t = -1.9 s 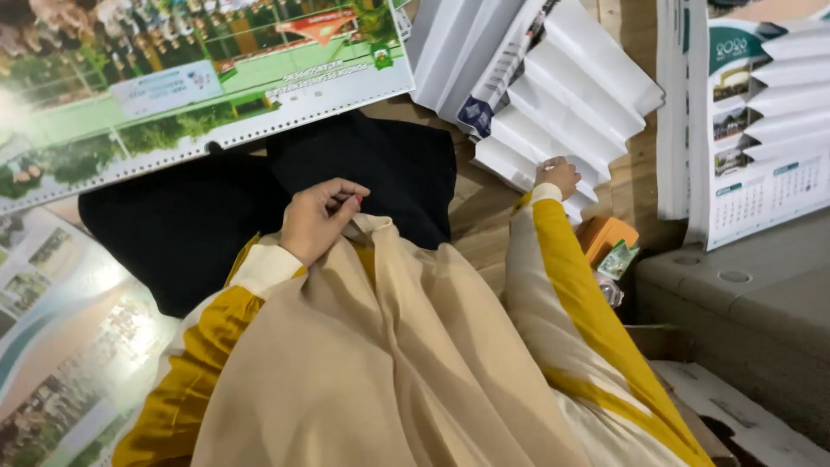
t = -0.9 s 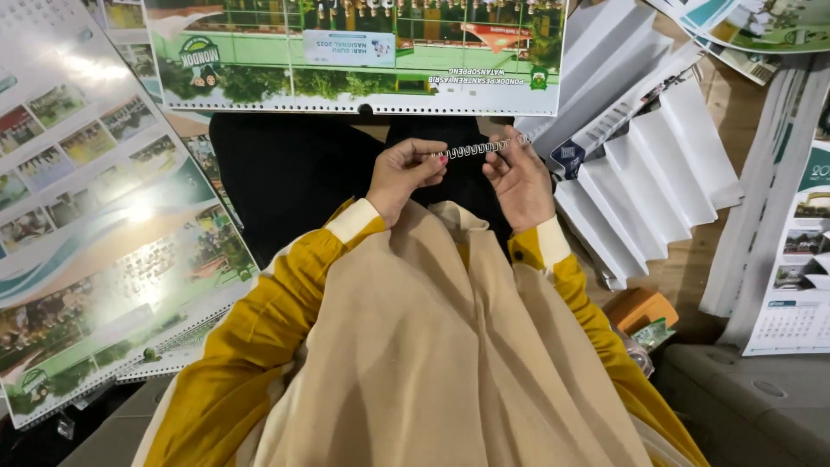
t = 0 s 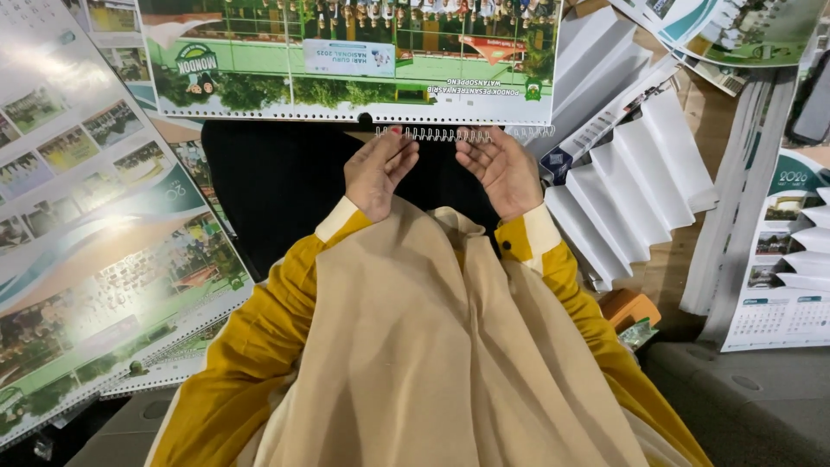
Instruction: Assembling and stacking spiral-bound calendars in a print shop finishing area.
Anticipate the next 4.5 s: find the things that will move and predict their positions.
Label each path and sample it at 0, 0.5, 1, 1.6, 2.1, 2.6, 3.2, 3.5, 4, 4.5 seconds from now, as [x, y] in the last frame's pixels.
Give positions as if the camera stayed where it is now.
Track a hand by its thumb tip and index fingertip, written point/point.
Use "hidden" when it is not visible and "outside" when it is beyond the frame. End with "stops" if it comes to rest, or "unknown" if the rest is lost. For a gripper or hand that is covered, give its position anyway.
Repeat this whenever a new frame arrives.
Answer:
left hand: [398, 133]/[401, 131] [397, 121]/[396, 131] [397, 120]/[386, 124] [396, 120]/[386, 122] [398, 119]/[383, 122] [411, 118]/[385, 118] [403, 107]/[375, 120] [401, 118]/[391, 132] [400, 114]/[387, 127] [394, 109]/[388, 132]
right hand: [496, 128]/[477, 129] [488, 118]/[485, 139] [495, 122]/[494, 139] [505, 120]/[496, 134] [522, 121]/[514, 128] [515, 119]/[521, 124] [522, 120]/[521, 124] [528, 118]/[526, 125] [527, 117]/[530, 131] [532, 111]/[535, 121]

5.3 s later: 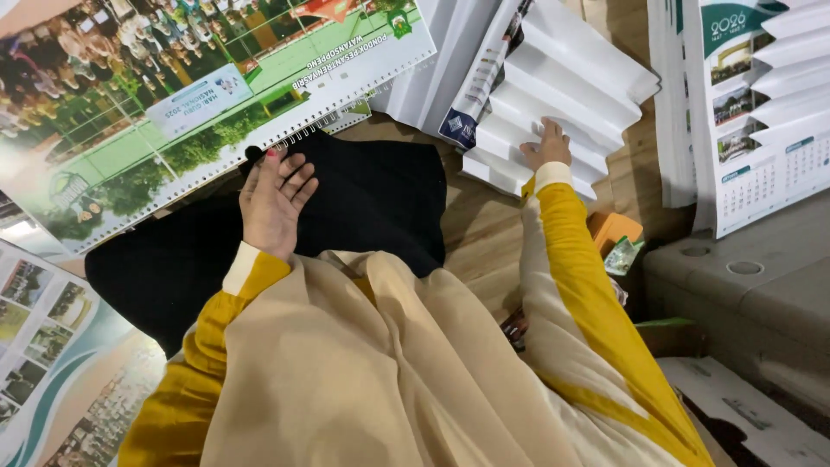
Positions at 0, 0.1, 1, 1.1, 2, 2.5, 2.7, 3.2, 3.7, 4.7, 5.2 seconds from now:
green photo wall calendar: [182, 84] [181, 83] [167, 80] [167, 80] [167, 80] [159, 68] [156, 69] [150, 68] [166, 57] stops
white wire binding coil: [331, 117] [330, 117] [335, 104] [335, 104] [335, 104] [331, 102] [329, 105] [326, 108] [334, 97] stops
white wire binding coil: hidden [538, 127] [361, 159] [308, 170] [227, 181] [202, 178] [200, 177] [199, 178] [208, 170] stops
left hand: [271, 150]/[284, 153] [270, 153]/[285, 155] [353, 188]/[346, 164] [321, 181]/[320, 169] [156, 226]/[159, 208] [132, 216]/[144, 207] [124, 213]/[139, 205] [125, 208]/[144, 207] [138, 195]/[157, 201] [141, 197]/[147, 194] [140, 196]/[149, 197]
right hand: [524, 147]/[544, 121] [520, 146]/[542, 118] [380, 158]/[368, 145] [331, 173]/[307, 161] [285, 147]/[298, 143] [248, 146]/[271, 150] [247, 145]/[271, 149] [245, 146]/[268, 154] [248, 143]/[272, 149] stops

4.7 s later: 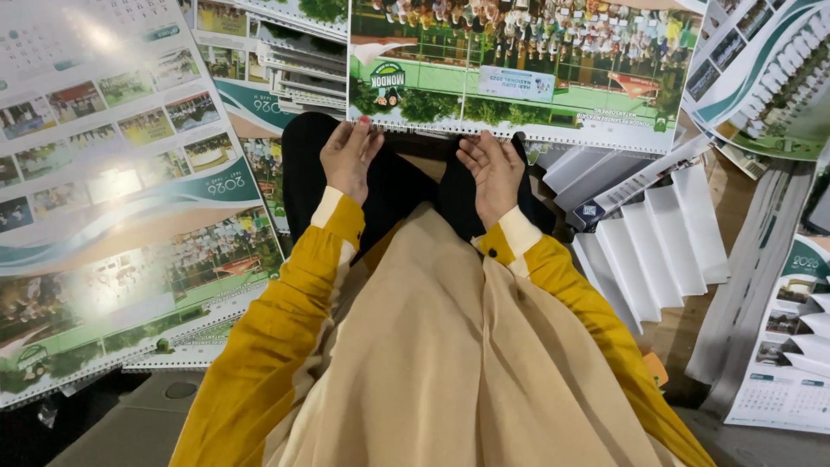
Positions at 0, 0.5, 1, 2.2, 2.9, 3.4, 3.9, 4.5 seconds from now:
green photo wall calendar: [521, 57] [523, 60] [523, 61] [530, 63] [530, 63] [530, 62] [537, 67] [544, 68]
white wire binding coil: [431, 130] [430, 133] [431, 132] [439, 138] [439, 139] [438, 140] [441, 142] [445, 142]
left hand: [365, 120]/[361, 120] [364, 119]/[363, 124] [366, 116]/[359, 117] [408, 125]/[385, 130] [404, 132]/[394, 137] [383, 128]/[381, 128] [393, 118]/[375, 116] [427, 124]/[413, 138]

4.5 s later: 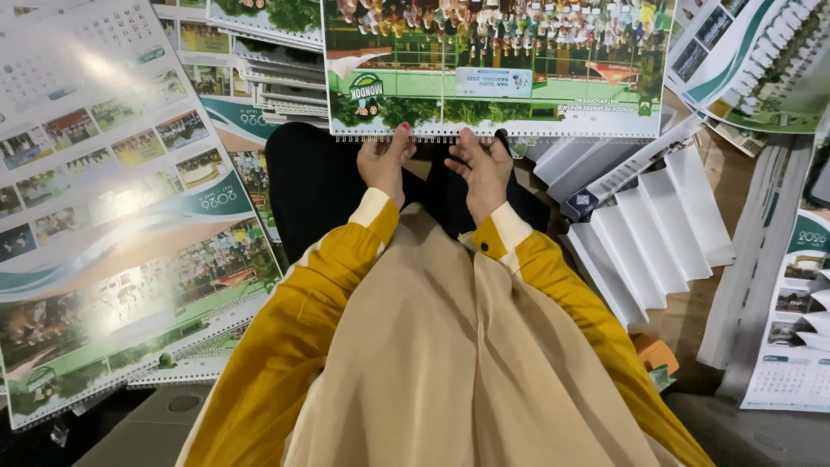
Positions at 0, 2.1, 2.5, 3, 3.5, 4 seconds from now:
green photo wall calendar: [497, 57] [216, 108] stops
white wire binding coil: [415, 139] [181, 284] stops
green photo wall calendar: [268, 18] outside outside outside outside outside
right hand: [464, 130]/[472, 144] [587, 105]/[581, 91] [607, 80]/[604, 77] [622, 71]/[609, 66] [598, 83]/[591, 71] [562, 85]/[575, 69]

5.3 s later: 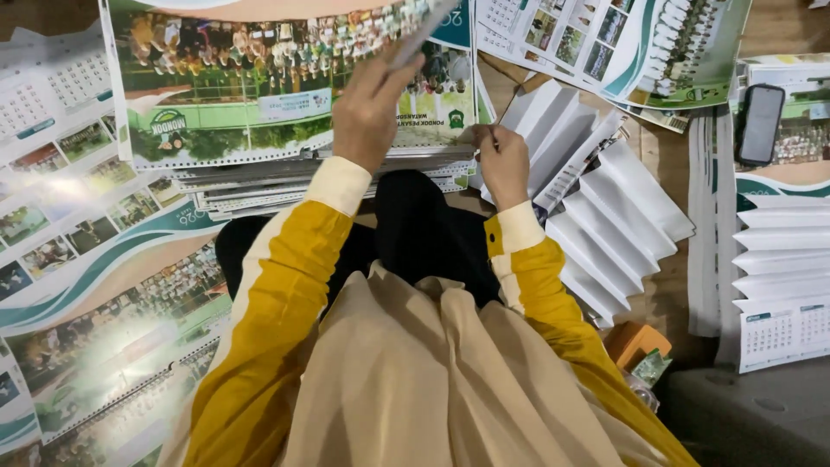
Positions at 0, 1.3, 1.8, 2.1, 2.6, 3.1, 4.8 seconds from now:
green photo wall calendar: [279, 58] [297, 55] [299, 51] [296, 55] [300, 51] [280, 48] [384, 106]
left hand: [400, 72]/[416, 55] [451, 138]/[460, 122] [449, 129]/[452, 108] [449, 123]/[454, 111] [462, 129]/[461, 102] [410, 30]/[402, 34] unknown
right hand: [488, 133]/[475, 144] [483, 112]/[486, 103] [487, 115]/[487, 107] [484, 114]/[485, 107] [483, 111]/[485, 102] [481, 121]/[485, 110] [506, 139]/[486, 132]

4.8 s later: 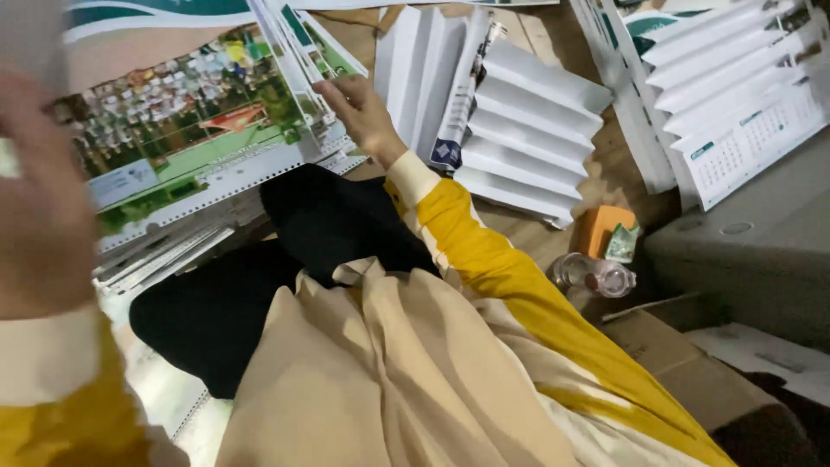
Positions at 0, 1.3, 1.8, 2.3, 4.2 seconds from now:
green photo wall calendar: [175, 110] [180, 106] outside outside [172, 119]
right hand: [326, 87]/[315, 89] [311, 44]/[322, 16] outside outside [509, 128]/[514, 116]

